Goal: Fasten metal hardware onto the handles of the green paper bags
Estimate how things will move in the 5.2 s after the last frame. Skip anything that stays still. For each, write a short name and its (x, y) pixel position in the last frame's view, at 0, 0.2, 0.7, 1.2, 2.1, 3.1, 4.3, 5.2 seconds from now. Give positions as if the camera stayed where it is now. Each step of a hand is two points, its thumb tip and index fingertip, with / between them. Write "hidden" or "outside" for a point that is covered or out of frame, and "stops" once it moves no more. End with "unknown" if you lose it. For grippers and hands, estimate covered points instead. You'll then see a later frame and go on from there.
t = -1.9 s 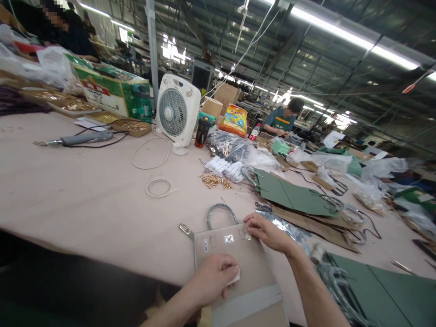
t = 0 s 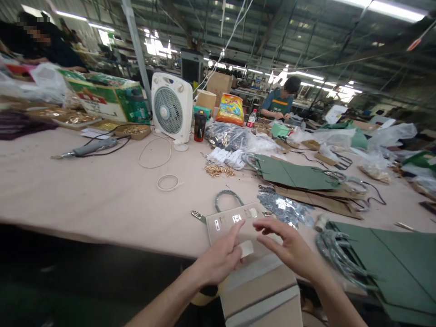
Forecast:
green bag panel with beige lining and metal fittings: (252, 268) (252, 268) (252, 268) (252, 268) (242, 253) (241, 248) (233, 279) (233, 279)
wide beige tape strip: (246, 248) (245, 255) (244, 254) (238, 256) (234, 251) (235, 248) (242, 258) (237, 291)
left hand: (241, 251)/(244, 221) (242, 256)/(248, 222) (246, 254)/(247, 266) (245, 249)/(244, 258) (236, 246)/(239, 253) (237, 242)/(242, 247) (242, 258)/(247, 260) (240, 288)/(246, 294)
right hand: (261, 235)/(255, 224) (251, 257)/(244, 248) (250, 256)/(248, 258) (256, 259)/(255, 266) (234, 215)/(234, 220) (233, 210)/(229, 210) (249, 260)/(243, 263) (233, 232)/(233, 235)

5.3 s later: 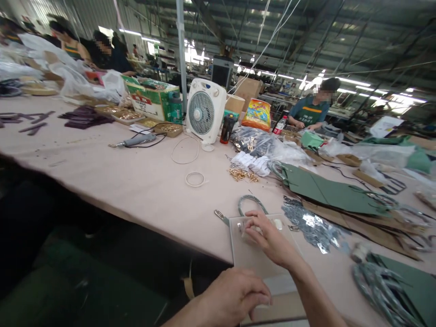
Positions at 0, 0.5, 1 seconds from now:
green bag panel with beige lining and metal fittings: (266, 272) (260, 261) (259, 256)
wide beige tape strip: (264, 302) (250, 276) (249, 274)
left hand: (269, 299)/(275, 307) (253, 272)/(257, 285) (250, 269)/(253, 283)
right hand: (251, 229)/(250, 234) (242, 224)/(242, 229) (239, 229)/(236, 218)

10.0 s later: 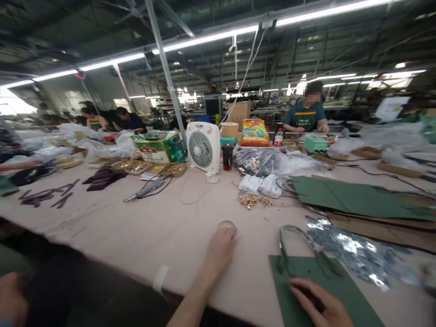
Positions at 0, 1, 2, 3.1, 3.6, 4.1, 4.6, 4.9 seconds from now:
thin white tape roll: (227, 230) (250, 245) (243, 245) hidden (206, 213) stops
small gold metal fitting: hidden hidden hidden hidden hidden (274, 193) (325, 255) (328, 257)
left hand: (232, 240)/(237, 234) (260, 259)/(264, 253) (262, 257)/(265, 260) (218, 211)/(222, 199) (274, 203)/(277, 199) (277, 195)/(276, 196) (323, 251)/(319, 252) (326, 257)/(322, 257)
right hand: (294, 289)/(289, 281) (270, 256)/(267, 256) (271, 259)/(266, 258) (298, 242)/(294, 243) (299, 239)/(293, 240) (307, 238)/(299, 238) (345, 258)/(335, 249) (341, 263)/(330, 251)

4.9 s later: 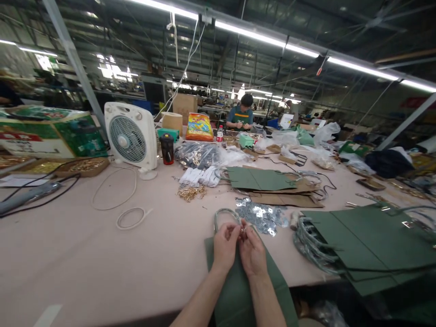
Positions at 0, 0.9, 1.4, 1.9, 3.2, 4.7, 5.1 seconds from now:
small gold metal fitting: (242, 226) (240, 226) (239, 228) (242, 227) (247, 230) (253, 240) (252, 236)
left hand: (240, 227)/(239, 228) (238, 227)/(237, 229) (239, 227)/(240, 229) (239, 228)/(240, 227) (246, 233)/(249, 227) (252, 242)/(257, 236) (250, 239)/(253, 232)
right hand: (248, 228)/(244, 222) (242, 229)/(240, 225) (243, 234)/(239, 227) (246, 229)/(240, 229) (251, 235)/(250, 228) (259, 237)/(254, 240) (266, 235)/(254, 233)

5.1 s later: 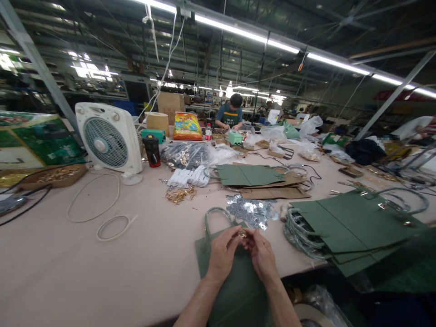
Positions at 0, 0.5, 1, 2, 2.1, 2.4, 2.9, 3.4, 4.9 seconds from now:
green bag panel with handle: (240, 289) (240, 289) (235, 293) (233, 282) (233, 281) (234, 281) (235, 280) (235, 280) (238, 283)
small gold metal fitting: (243, 233) (244, 257) (230, 237) (232, 234) (232, 234) (231, 235) (230, 236) (230, 237) (229, 240)
left hand: (240, 237)/(243, 229) (242, 257)/(249, 250) (203, 247)/(190, 231) (216, 243)/(222, 239) (216, 242)/(222, 239) (216, 239)/(222, 239) (216, 241)/(222, 240) (217, 240)/(220, 241) (221, 242)/(225, 243)
right hand: (256, 231)/(244, 230) (245, 255)/(241, 247) (231, 240)/(231, 234) (235, 239)/(233, 233) (235, 239)/(233, 233) (236, 238)/(232, 233) (235, 242)/(230, 234) (233, 239)/(229, 237) (235, 242)/(226, 238)

